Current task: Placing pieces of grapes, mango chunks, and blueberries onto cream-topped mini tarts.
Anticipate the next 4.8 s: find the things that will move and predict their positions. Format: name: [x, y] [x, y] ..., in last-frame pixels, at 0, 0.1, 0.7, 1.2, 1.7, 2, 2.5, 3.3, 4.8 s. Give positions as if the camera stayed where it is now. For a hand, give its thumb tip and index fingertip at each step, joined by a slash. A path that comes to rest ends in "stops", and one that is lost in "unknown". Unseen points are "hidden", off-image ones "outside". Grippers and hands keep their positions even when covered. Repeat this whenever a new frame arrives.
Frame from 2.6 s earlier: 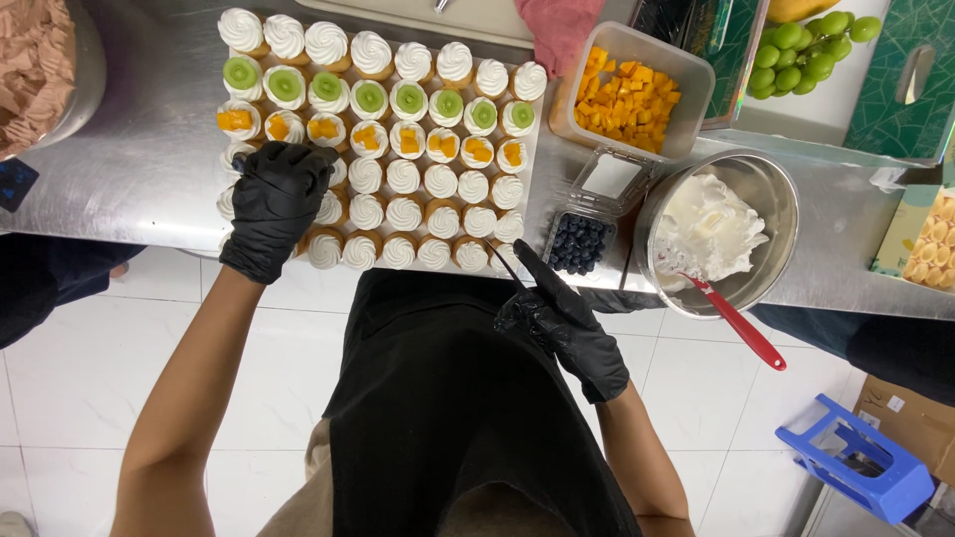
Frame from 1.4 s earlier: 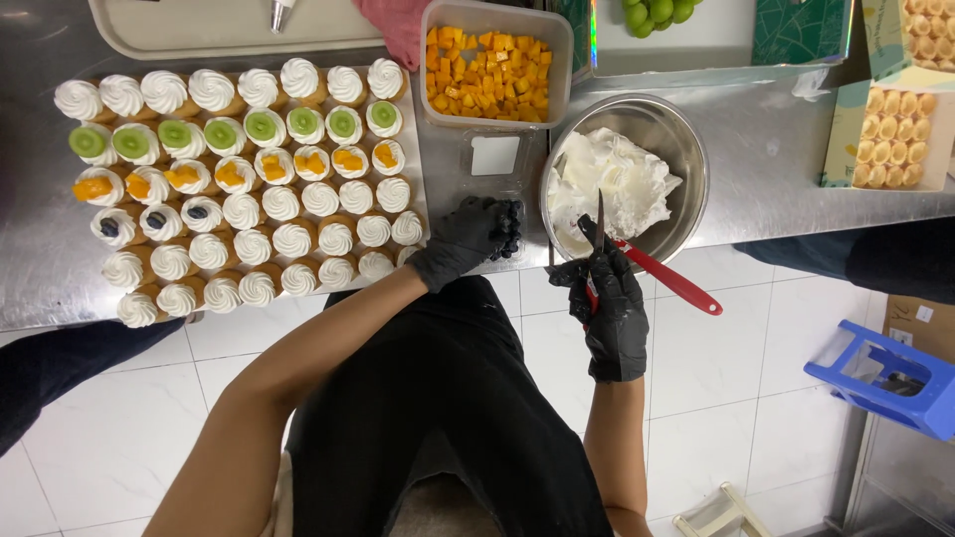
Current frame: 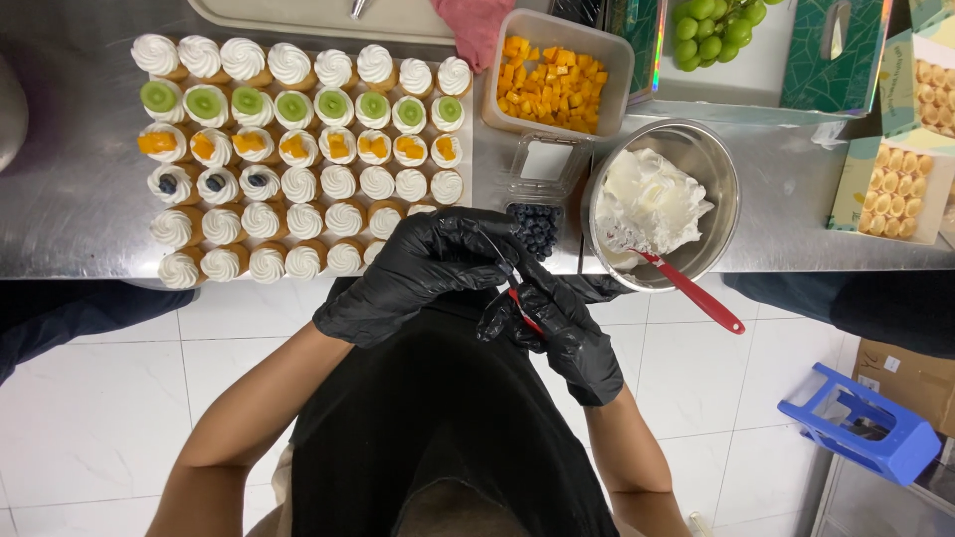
small red-handled knife: [513, 289] [507, 294] [510, 281] [497, 249] [473, 264] [464, 263] [471, 256] [406, 245] [666, 260]
blueberry: hidden hidden hidden hidden hidden hidden hidden [390, 253] [309, 196]
left hand: [492, 275]/[508, 226] [484, 265]/[498, 213] [428, 252]/[440, 212] [423, 283]/[436, 254] [416, 283]/[428, 241] [386, 269]/[393, 239] [322, 208]/[331, 192] [362, 270]/[365, 245] [406, 222]/[414, 194]
right hand: [529, 303]/[520, 262] [524, 303]/[515, 261] [520, 287]/[497, 263] [475, 275]/[473, 260] [448, 288]/[449, 249] [437, 290]/[439, 244] [442, 273]/[443, 234] [384, 271]/[377, 217] [633, 253]/[646, 223]

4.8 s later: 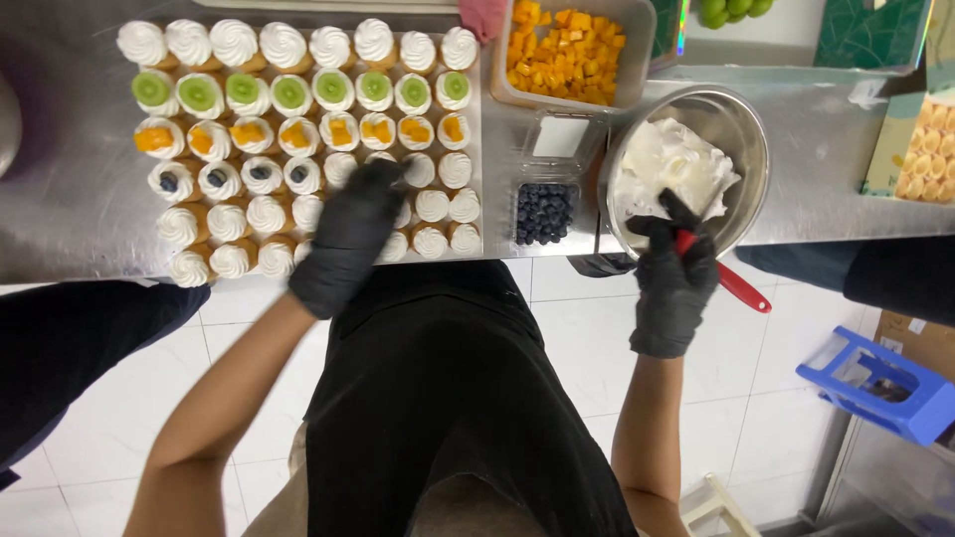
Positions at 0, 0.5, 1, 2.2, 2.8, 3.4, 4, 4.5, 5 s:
small red-handled knife: [685, 236] [683, 264] [555, 260] [510, 252] [471, 276] [475, 275] [485, 283] [537, 300] [572, 301]
blueberry: hidden hidden [543, 227] [487, 223] hidden hidden hidden [355, 176] [355, 176]
left hand: [406, 200]/[413, 170] [567, 219]/[566, 213] [531, 235]/[541, 207] [471, 242]/[481, 203] [373, 191]/[367, 137] [344, 183]/[346, 163] [343, 176]/[344, 157] [500, 222]/[513, 199] [569, 219]/[565, 210]
right hand: [648, 229]/[663, 196] [654, 266]/[661, 239] [574, 263]/[561, 233] [525, 254]/[514, 224] [484, 285]/[466, 233] [483, 297]/[471, 240] [488, 306]/[474, 252] [547, 322]/[534, 271] [585, 320]/[570, 284]

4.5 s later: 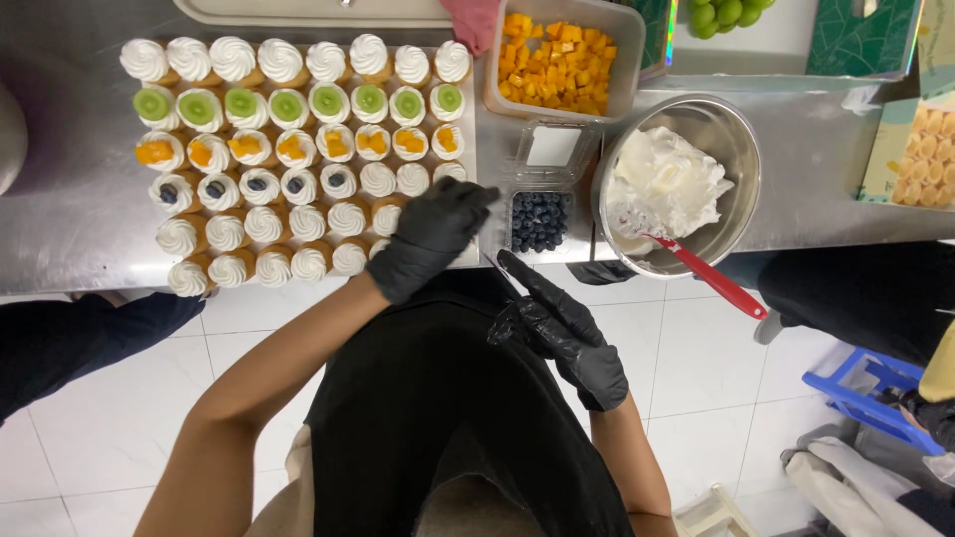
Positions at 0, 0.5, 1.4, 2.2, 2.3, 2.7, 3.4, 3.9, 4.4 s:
small red-handled knife: [516, 294] [553, 295] [538, 251] [459, 258] [460, 259] [454, 270] [478, 268] [498, 273] [526, 329]
blueberry: hidden hidden [512, 201] [416, 210] hidden hidden hidden hidden [385, 171]
left hand: [482, 217]/[494, 194] [558, 215]/[553, 207] [489, 210]/[505, 188] [400, 234]/[401, 188] [408, 243]/[412, 192] [350, 174]/[344, 128] [371, 183]/[379, 160] [377, 178]/[373, 136] [554, 221]/[553, 209]
right hand: [525, 316]/[513, 265] [566, 314]/[553, 278] [558, 252]/[542, 217] [477, 276]/[465, 237] [474, 279]/[464, 235] [461, 285]/[446, 226] [491, 290]/[481, 238] [506, 294]/[495, 238] [535, 351]/[524, 305]

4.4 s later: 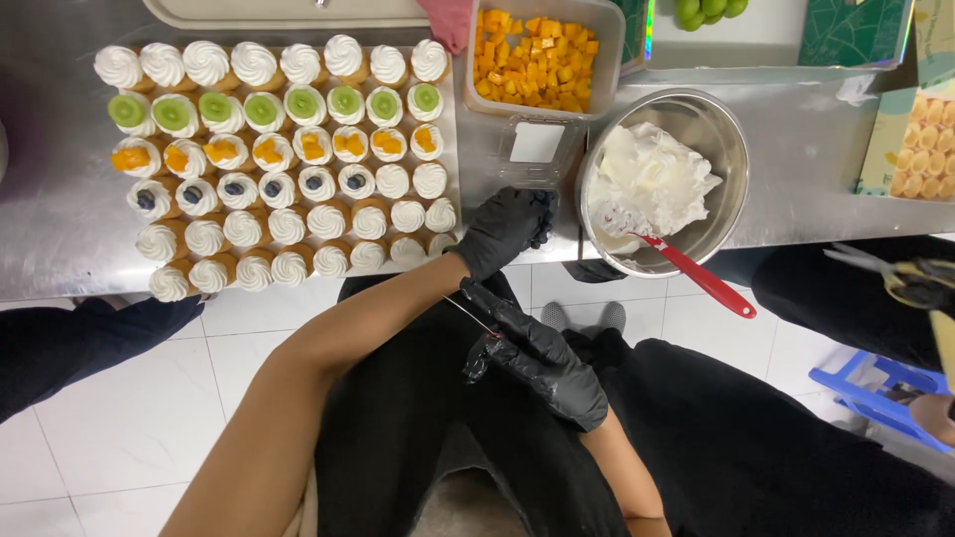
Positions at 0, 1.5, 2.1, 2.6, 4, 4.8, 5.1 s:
small red-handled knife: [491, 333] [546, 266] [479, 268] [473, 262] [473, 287] [526, 297] [554, 296]
blueberry: hidden [526, 213] [452, 217] [452, 232] hidden [390, 178] [390, 178]
left hand: [530, 221]/[530, 209] [511, 242]/[511, 204] [425, 243]/[436, 198] [430, 259]/[442, 211] [385, 184]/[388, 152] [523, 198]/[537, 181] [543, 197]/[558, 176]
right hand: [499, 355]/[489, 308] [562, 274]/[550, 242] [488, 274]/[483, 228] [485, 277]/[482, 227] [479, 315]/[476, 250] [533, 324]/[526, 267] [562, 321]/[557, 279]

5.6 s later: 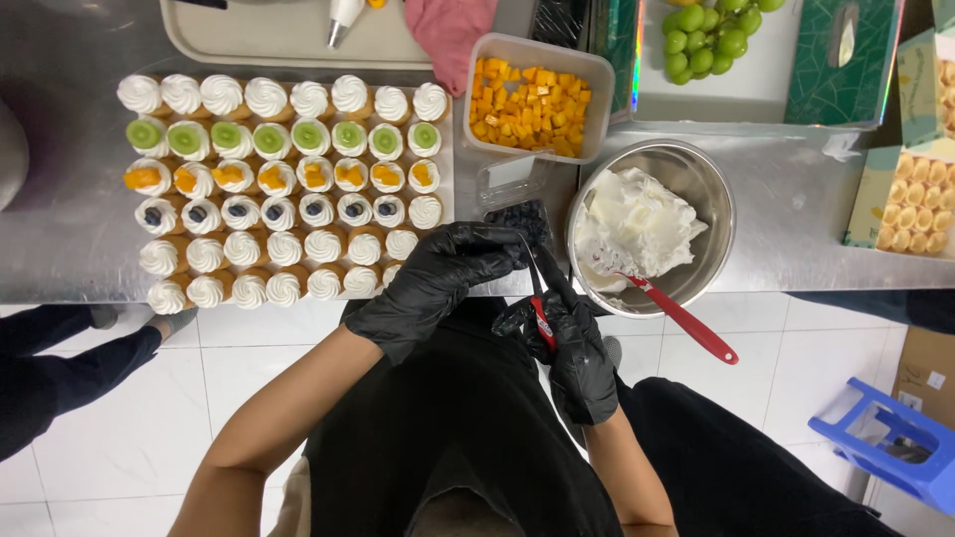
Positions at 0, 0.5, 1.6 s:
small red-handled knife: [537, 297] [498, 287] [469, 312]
blueberry: [522, 249] [467, 238] [423, 204]
left hand: [503, 262]/[519, 232] [452, 262]/[467, 226] [424, 222]/[431, 200]
right hand: [549, 302]/[541, 262] [514, 297]/[508, 263] [472, 336]/[477, 276]

